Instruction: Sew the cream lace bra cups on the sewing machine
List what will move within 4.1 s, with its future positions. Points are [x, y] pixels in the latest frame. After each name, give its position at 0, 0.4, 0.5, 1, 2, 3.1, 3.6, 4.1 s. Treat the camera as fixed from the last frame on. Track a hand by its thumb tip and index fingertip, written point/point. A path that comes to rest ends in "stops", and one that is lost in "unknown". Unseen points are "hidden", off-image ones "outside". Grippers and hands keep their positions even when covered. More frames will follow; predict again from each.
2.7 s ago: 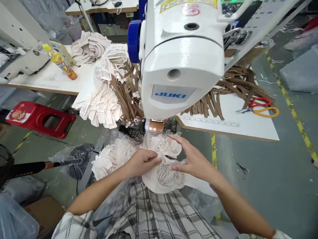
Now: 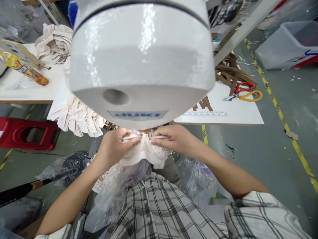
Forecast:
cream lace bra: [145, 149] [144, 140] [145, 139] [150, 138] [157, 142] [144, 142] [151, 141] [153, 145]
left hand: [139, 139]/[126, 148] [133, 128]/[123, 133] [134, 126]/[124, 130] [128, 130]/[121, 133] [122, 135]/[122, 131] [130, 128]/[129, 131] [136, 154]/[126, 139] [142, 149]/[145, 139]
right hand: [152, 142]/[155, 144] [148, 130]/[153, 131] [147, 128]/[153, 129] [150, 128]/[153, 124] [180, 129]/[176, 128] [143, 129]/[153, 133] [154, 130]/[162, 137] [162, 135]/[163, 141]

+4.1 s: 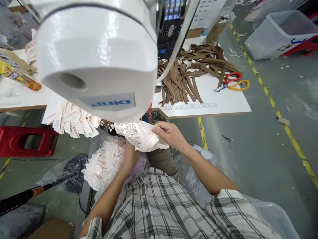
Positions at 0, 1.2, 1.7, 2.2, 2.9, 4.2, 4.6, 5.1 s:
cream lace bra: [141, 135] [128, 151] [128, 151] hidden hidden hidden hidden hidden
cream lace bra: hidden [111, 186] [151, 170] [137, 142] [135, 139] [140, 149] [138, 136] [137, 135]
left hand: [138, 145]/[140, 135] [99, 170]/[102, 174] [143, 157]/[135, 166] [125, 129]/[118, 137] [120, 128]/[112, 135] [136, 140]/[128, 147] [127, 124]/[120, 128] [127, 120]/[119, 120]

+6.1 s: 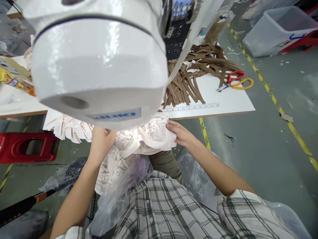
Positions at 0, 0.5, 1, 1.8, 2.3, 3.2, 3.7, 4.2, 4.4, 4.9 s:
cream lace bra: [147, 137] [156, 167] [141, 144] [141, 141] [143, 142] [150, 146] hidden hidden hidden hidden
cream lace bra: hidden hidden hidden hidden hidden hidden [127, 189] [134, 172] [140, 172] [139, 147]
left hand: [116, 125]/[115, 128] [150, 159]/[146, 156] [122, 130]/[122, 132] [134, 156]/[127, 141] [132, 149]/[138, 141] [98, 185]/[95, 196] [114, 169]/[114, 175] [150, 174]/[144, 184] [145, 162]/[134, 175] [127, 133]/[117, 144]
right hand: [164, 125]/[163, 125] [144, 156]/[148, 164] [136, 128]/[146, 133] [152, 135]/[157, 139] [157, 140]/[156, 143] [147, 150]/[149, 138] unknown

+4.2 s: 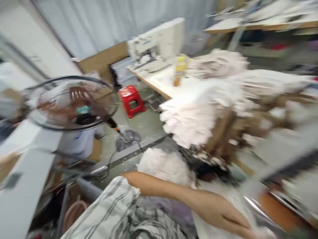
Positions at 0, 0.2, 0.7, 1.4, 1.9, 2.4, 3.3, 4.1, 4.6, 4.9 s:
cream lace bra: [226, 212] [228, 224] [248, 206] [233, 194] [249, 208] outside [253, 205] [255, 205] [266, 210] outside
left hand: outside outside/[241, 222] [283, 188]/[256, 180] [268, 176]/[254, 173] [267, 174]/[256, 173] outside [283, 179]/[273, 173] [270, 169]/[262, 166] unknown
right hand: [228, 217]/[240, 188] outside/[275, 238] outside/[312, 213] [261, 228]/[254, 198] outside outside outside outside outside outside

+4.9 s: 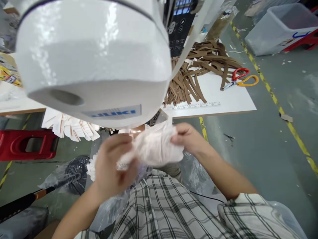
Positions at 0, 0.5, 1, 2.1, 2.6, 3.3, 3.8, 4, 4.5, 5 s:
cream lace bra: [154, 146] [143, 141] [143, 142] [144, 140] [151, 144] [151, 144] [151, 144] [151, 144] [151, 144] hidden
cream lace bra: hidden hidden hidden hidden [114, 163] [114, 163] [114, 163] [107, 170] [132, 186] [148, 173]
left hand: [135, 154]/[133, 142] [126, 130]/[121, 141] unknown
right hand: [168, 139]/[168, 141] [137, 130]/[156, 134] [136, 128]/[153, 131] [158, 136]/[160, 142] [176, 140]/[176, 135] [132, 192]/[126, 186] [112, 179]/[110, 165] [110, 183]/[106, 164] [125, 208]/[137, 199] [150, 164]/[154, 164]

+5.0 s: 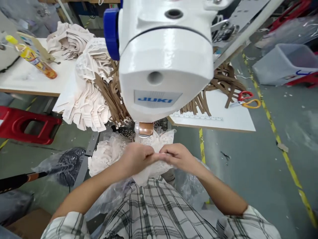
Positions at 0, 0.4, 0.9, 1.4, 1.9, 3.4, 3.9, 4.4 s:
cream lace bra: [151, 167] [146, 141] [143, 141] [148, 141] [155, 137] [146, 137] [146, 137] [157, 140]
left hand: [161, 155]/[144, 162] [138, 125]/[127, 133] [135, 123]/[128, 129] [132, 122]/[131, 124] [179, 180]/[196, 166] [137, 115]/[132, 117] [134, 118]/[132, 120] unknown
right hand: [157, 157]/[158, 159] [150, 123]/[157, 131] [155, 137]/[146, 131] [161, 145]/[160, 150] [170, 165]/[169, 170] [153, 123]/[155, 117] [164, 132]/[156, 132] [176, 134]/[175, 136]

